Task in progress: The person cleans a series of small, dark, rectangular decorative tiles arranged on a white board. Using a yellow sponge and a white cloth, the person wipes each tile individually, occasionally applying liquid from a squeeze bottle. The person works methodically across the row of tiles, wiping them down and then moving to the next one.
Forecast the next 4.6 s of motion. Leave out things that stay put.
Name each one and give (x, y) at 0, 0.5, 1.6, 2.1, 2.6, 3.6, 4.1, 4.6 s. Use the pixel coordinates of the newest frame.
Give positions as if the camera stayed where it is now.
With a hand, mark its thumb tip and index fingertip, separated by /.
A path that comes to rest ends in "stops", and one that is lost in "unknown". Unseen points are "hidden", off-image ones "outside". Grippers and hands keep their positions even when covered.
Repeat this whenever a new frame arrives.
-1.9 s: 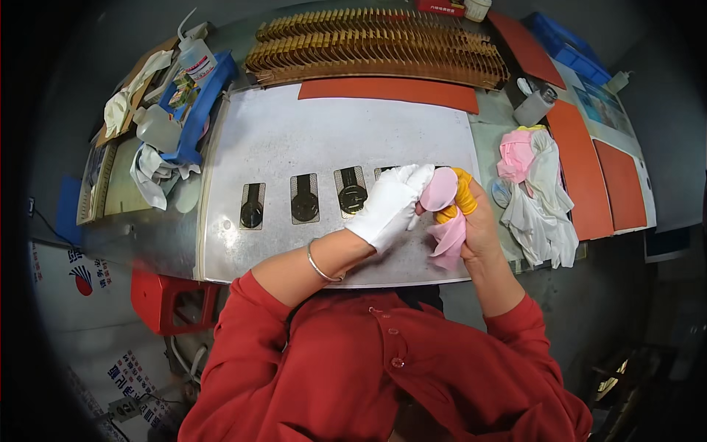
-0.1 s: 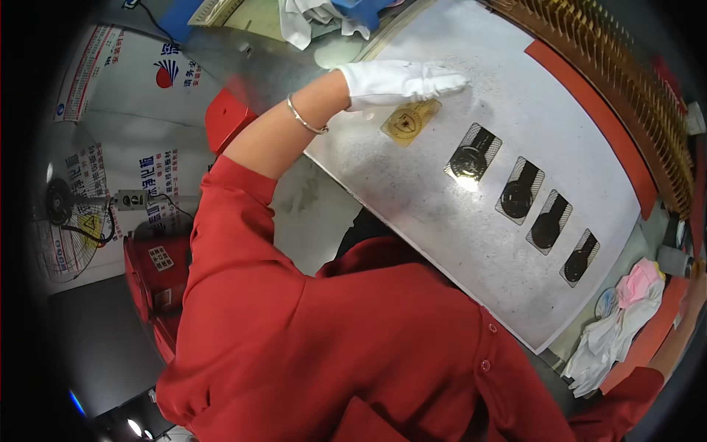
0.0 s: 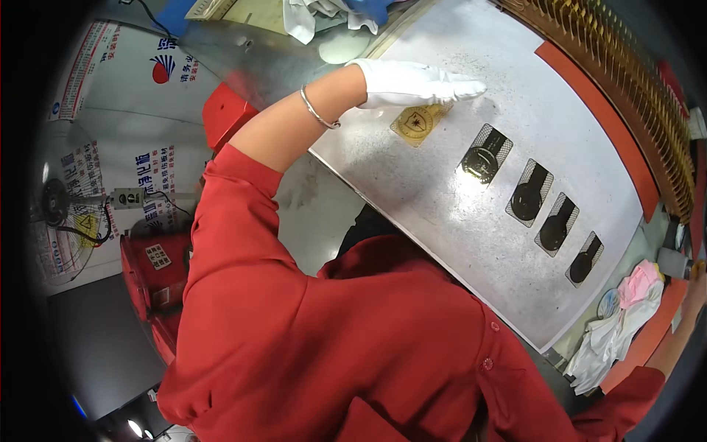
small pink wiping cloth: hidden hidden (528, 140) (509, 143) (505, 141) (485, 310) (490, 300) (488, 300)
left hand: (454, 96)/(470, 85) (450, 89)/(493, 87) (401, 109)/(434, 79) (402, 97)/(437, 82) (400, 93)/(436, 82) (459, 97)/(490, 96) (541, 158)/(536, 139) (529, 153)/(536, 140)
right hand: (698, 268)/(702, 263) (657, 226)/(662, 214) (443, 105)/(445, 100) (424, 117)/(424, 111) (418, 124)/(420, 118) (481, 289)/(484, 285) (487, 280)/(490, 277) (484, 281)/(485, 278)

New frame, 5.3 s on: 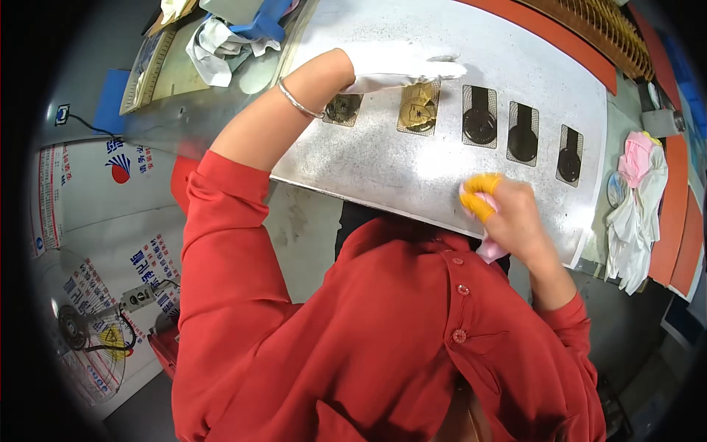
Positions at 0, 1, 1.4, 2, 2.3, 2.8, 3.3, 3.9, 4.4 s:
small pink wiping cloth: (488, 230) (491, 190) (494, 188) (498, 189) (501, 186) (501, 233) (501, 235) (499, 232) (496, 233)
left hand: (451, 81)/(444, 65) (400, 98)/(413, 71) (400, 90)/(417, 66) (402, 94)/(419, 71) (403, 91)/(420, 70) (436, 68)/(449, 49) (470, 54)/(475, 54) (536, 105)/(512, 77) (531, 109)/(526, 94)
right hand: (466, 199)/(469, 190) (435, 120)/(430, 115) (432, 122)/(431, 117) (435, 128)/(431, 123) (436, 128)/(437, 125) (483, 207)/(484, 201) (485, 205)/(487, 199) (480, 203)/(482, 199) (474, 205)/(480, 201)

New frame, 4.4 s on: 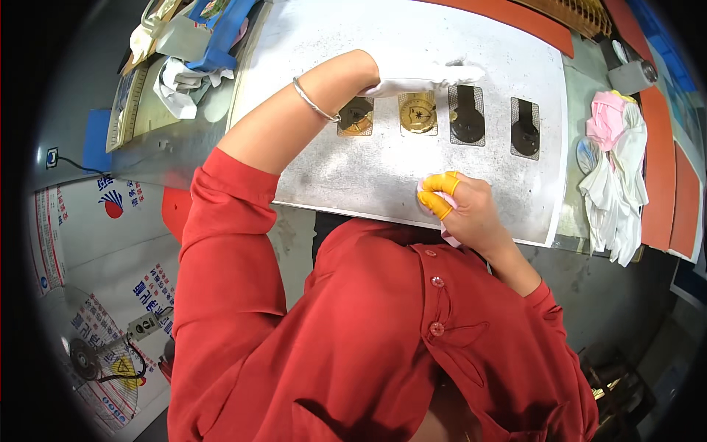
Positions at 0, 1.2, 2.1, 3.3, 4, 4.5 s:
small pink wiping cloth: (449, 221) (489, 200) (492, 234) (506, 209) (502, 194) (659, 138)
left hand: (462, 87)/(461, 74) (401, 128)/(404, 71) (413, 92)/(407, 64) (440, 119)/(431, 55) (414, 137)/(406, 71) (398, 142)/(399, 71)
right hand: (422, 197)/(426, 191) (440, 128)/(439, 124) (462, 182)/(465, 177) (480, 158)/(487, 144) (453, 115)/(452, 110) (658, 85)/(663, 84)

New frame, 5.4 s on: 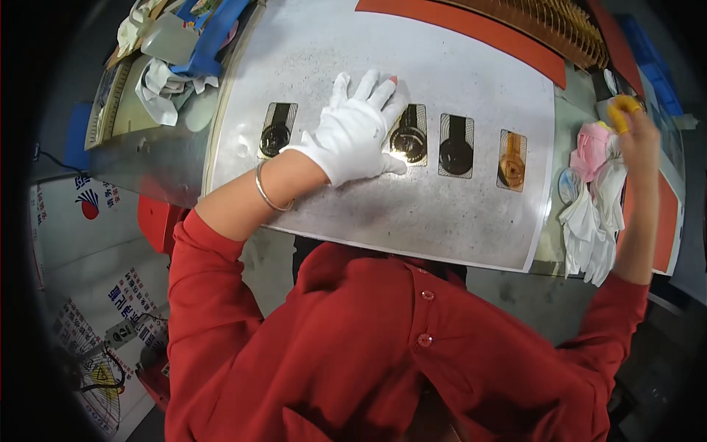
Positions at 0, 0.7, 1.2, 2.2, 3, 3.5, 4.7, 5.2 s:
small pink wiping cloth: hidden (483, 203) (504, 198) (497, 260) (495, 261) (495, 260) (499, 251) (486, 230)
left hand: (395, 157)/(400, 94) (405, 160)/(408, 100) (402, 154)/(406, 92) (451, 102)/(434, 91) (519, 132)/(495, 105) (532, 142)/(502, 108) (455, 149)/(470, 99) (438, 136)/(449, 104)
right hand: (610, 111)/(612, 102) (443, 154)/(443, 149) (434, 186)/(436, 180) (493, 241)/(496, 233) (488, 243)/(491, 234) (487, 241)/(489, 235) (472, 187)/(478, 180) (468, 167)/(466, 165)

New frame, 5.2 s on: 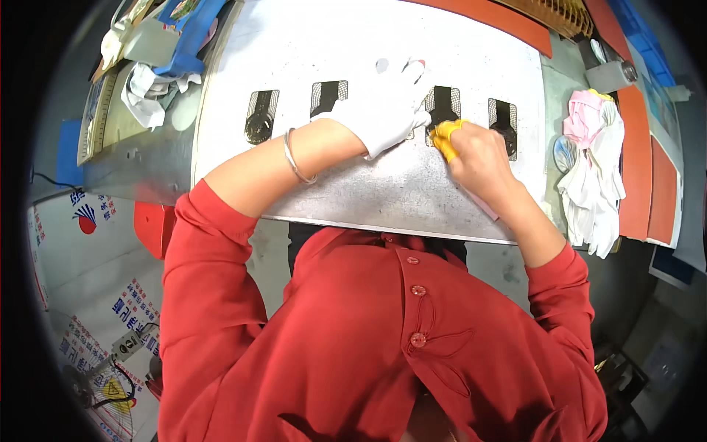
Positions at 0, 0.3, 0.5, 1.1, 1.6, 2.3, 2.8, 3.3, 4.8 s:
small pink wiping cloth: (479, 202) (481, 198) (486, 192) (499, 210) (509, 223) (514, 223) (520, 217) (520, 222) (626, 234)
left hand: (420, 111)/(427, 78) (419, 111)/(428, 78) (420, 111)/(429, 76) (422, 110)/(430, 80) (503, 102)/(472, 77) (525, 107)/(483, 86) (559, 120)/(524, 86) (575, 105)/(540, 91) (583, 116)/(537, 100)
right hand: (454, 140)/(451, 138) (450, 135)/(447, 133) (454, 127)/(449, 125) (451, 150)/(454, 150) (496, 192)/(498, 186) (491, 194)/(494, 186) (483, 197)/(487, 190) (487, 195)/(489, 189) (640, 195)/(638, 194)

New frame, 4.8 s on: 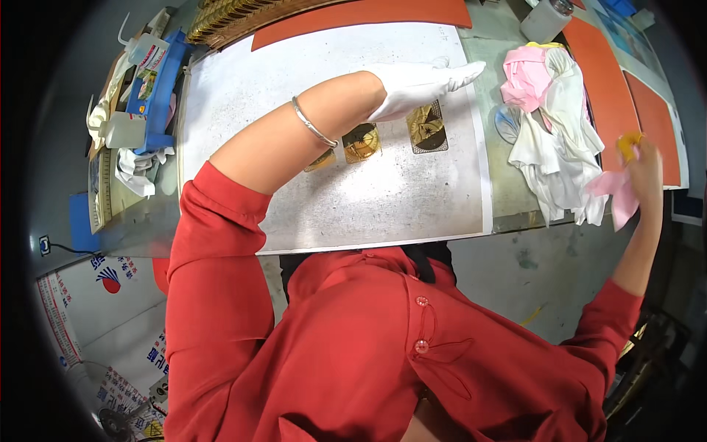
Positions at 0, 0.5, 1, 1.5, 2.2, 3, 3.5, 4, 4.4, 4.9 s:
small pink wiping cloth: (616, 192) (616, 138) (620, 133) stops
white cloth with round pad: (534, 161) (534, 161) (534, 168) (374, 223) (264, 217) (149, 148) (134, 86) (128, 92) (171, 88) (556, 151)
translucent unlabeled squeeze bottle: (125, 130) (125, 130) (125, 130) (125, 130) (125, 130) (125, 130) (130, 122) (126, 126) (98, 141) (98, 141)
left hand: (492, 73)/(458, 77) (410, 97)/(388, 60) (436, 227)/(433, 178) (368, 218)/(384, 179) (238, 249)/(176, 174) (120, 151)/(119, 146) (148, 116)/(131, 122) (146, 120)/(132, 124) (112, 131)/(91, 130) (552, 86)/(573, 85)
right hand: (623, 141)/(621, 141) (619, 95)/(618, 85) (529, 147)/(536, 127) (403, 213)/(405, 178) (224, 212)/(237, 217) (126, 103)/(125, 105) (118, 61)/(115, 67) (114, 65)/(110, 74) (142, 46)/(135, 57) (543, 100)/(560, 104)

